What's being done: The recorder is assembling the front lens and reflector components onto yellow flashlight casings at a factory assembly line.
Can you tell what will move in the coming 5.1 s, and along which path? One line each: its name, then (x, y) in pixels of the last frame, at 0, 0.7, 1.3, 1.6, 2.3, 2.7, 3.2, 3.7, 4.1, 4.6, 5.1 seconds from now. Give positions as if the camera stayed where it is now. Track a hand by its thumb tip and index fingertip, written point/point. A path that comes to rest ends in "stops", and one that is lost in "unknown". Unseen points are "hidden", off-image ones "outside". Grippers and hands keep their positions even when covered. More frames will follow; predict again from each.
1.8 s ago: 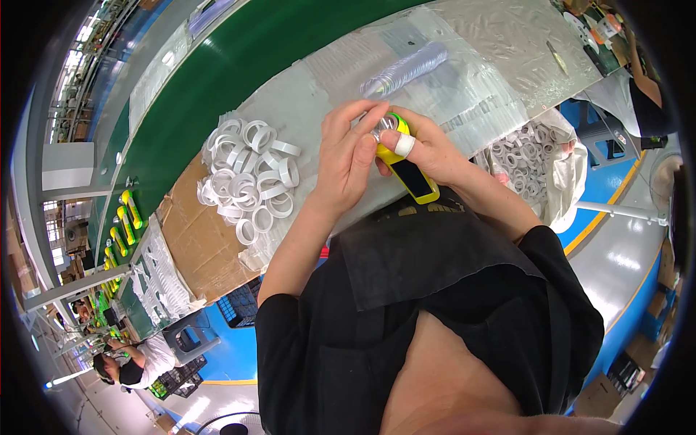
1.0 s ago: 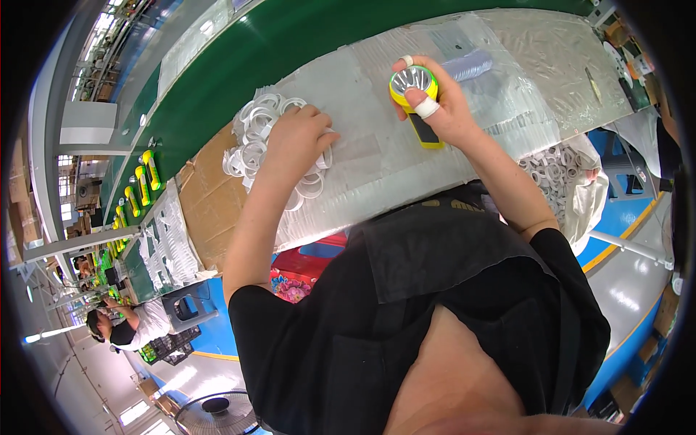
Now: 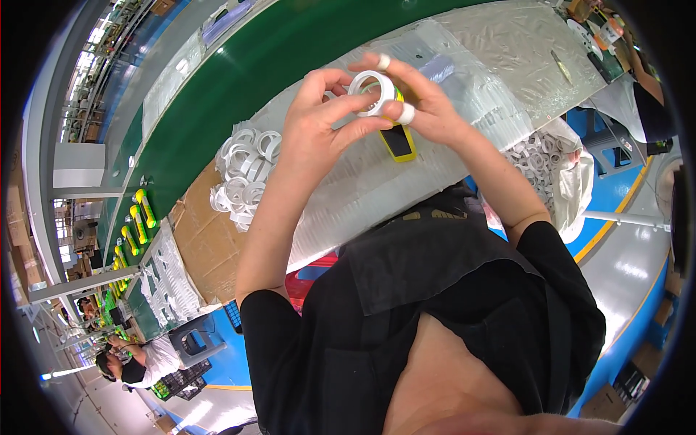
yellow and green flashlight: (393, 129) (408, 130) (388, 130) (304, 72) outside stops
yellow and green flashlight: (145, 208) (145, 208) (145, 208) (145, 208) (150, 196) (212, 82) (394, 169) (408, 191) (432, 161) (421, 165) (375, 178)
white plastic ring: (371, 94) (401, 94) (425, 88) (310, 51) outside outside stops
clear round lens: hidden hidden hidden hidden hidden hidden hidden hidden hidden (390, 114) (372, 135)
left hand: (383, 125)/(375, 93) (417, 114)/(402, 89) (418, 196)/(384, 68) (325, 100)/(306, 64) (165, 201)/(165, 199) (246, 125)/(247, 110) (374, 98)/(369, 61) (403, 162)/(415, 128) (387, 110)/(369, 86) (384, 133)/(393, 106) (360, 142)/(375, 120)
right hand: (380, 104)/(368, 55) (412, 105)/(422, 74) (445, 117)/(419, 39) (323, 32)/(317, 36) outside (288, 67)/(289, 66) (390, 150)/(372, 137) (378, 160)/(362, 156) (423, 112)/(403, 107) (399, 127)/(384, 125) (368, 142)/(352, 134)

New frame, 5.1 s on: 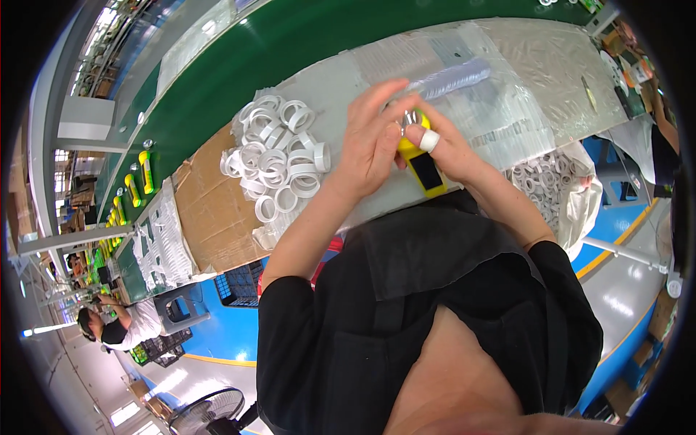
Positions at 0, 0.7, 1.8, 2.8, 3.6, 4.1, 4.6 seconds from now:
yellow and green flashlight: (420, 159) (437, 103) (450, 109) (456, 127) (469, 127) (243, 59) outside
yellow and green flashlight: (146, 172) (146, 172) (146, 172) (146, 172) (146, 172) (146, 172) (157, 157)
white plastic ring: hidden (360, 116) (427, 79) (444, 80) (516, 90) (367, 18) outside
clear round lens: (410, 119) (423, 77) (429, 79) (447, 75) hidden hidden hidden
left hand: (398, 123)/(414, 105) (360, 108)/(356, 87) (438, 119)/(431, 81) (459, 103)/(448, 71) (455, 184)/(468, 76) (289, 74)/(265, 43) (172, 165)/(161, 171)
right hand: (405, 125)/(389, 115) (416, 83)/(408, 64) (441, 94)/(434, 50) (438, 85)/(454, 63) (522, 125)/(512, 62) (352, 8)/(349, 9) outside

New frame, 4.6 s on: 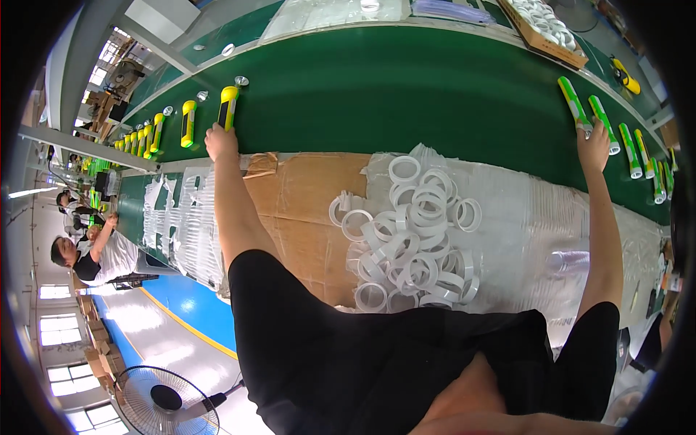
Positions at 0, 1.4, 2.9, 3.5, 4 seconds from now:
yellow and green flashlight: (226, 111) (556, 391) (555, 385) (582, 365) (582, 370)
white plastic ring: hidden hidden (513, 274) (501, 207) (581, 297)
left hand: (236, 126)/(219, 124) (558, 337)/(562, 321) (547, 326)/(562, 313) (503, 222)/(518, 196) (559, 304)/(571, 289)
right hand: (580, 119)/(595, 116) (545, 337)/(536, 303) (552, 327)/(541, 306) (568, 289)/(574, 270) (569, 292)/(574, 261)

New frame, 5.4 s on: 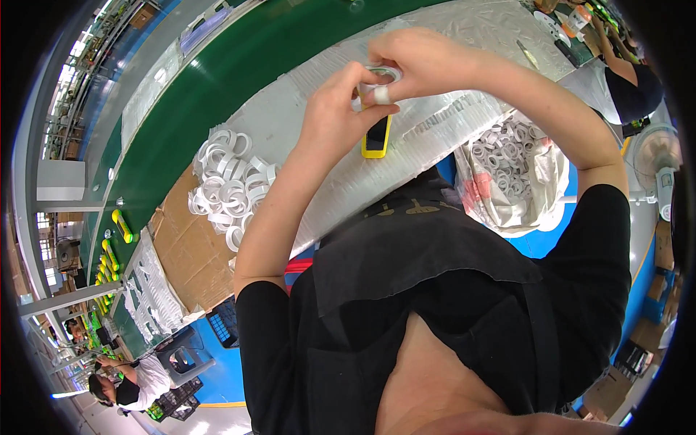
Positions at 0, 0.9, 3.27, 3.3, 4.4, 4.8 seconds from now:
yellow and green flashlight: (377, 125) (378, 130) (360, 132) (364, 142) (358, 134) (367, 151)
white plastic ring: (376, 87) (378, 88) (316, 97) (320, 105) (340, 86) (346, 122)
left hand: (391, 108)/(371, 83) (396, 108)/(375, 85) (341, 99)/(353, 75) (338, 115)/(357, 86) (294, 76)/(325, 49) (363, 143)/(355, 73)
right hand: (377, 97)/(390, 68) (377, 94)/(392, 65) (365, 146)/(339, 152) (378, 167)/(351, 174) (366, 133)/(334, 143) (351, 174)/(345, 158)

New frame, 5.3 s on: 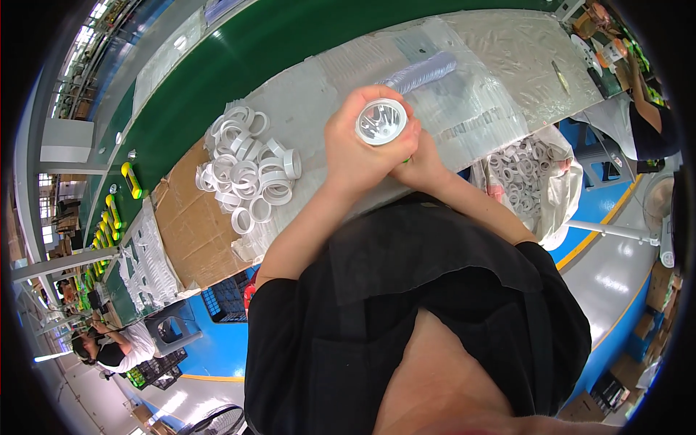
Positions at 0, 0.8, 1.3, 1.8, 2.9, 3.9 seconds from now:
white plastic ring: (381, 121) (389, 128) (389, 122) (381, 123) (392, 125) (368, 86)
left hand: (416, 131)/(403, 102) (394, 120)/(407, 102) (397, 123)/(406, 86) (411, 135)/(397, 95) (388, 115)/(401, 98) (350, 65)/(385, 73)
right hand: (373, 156)/(373, 130) (371, 156)/(371, 126) (369, 161)/(367, 133) (367, 159)/(372, 136) (379, 160)/(371, 139) (392, 147)/(368, 156)

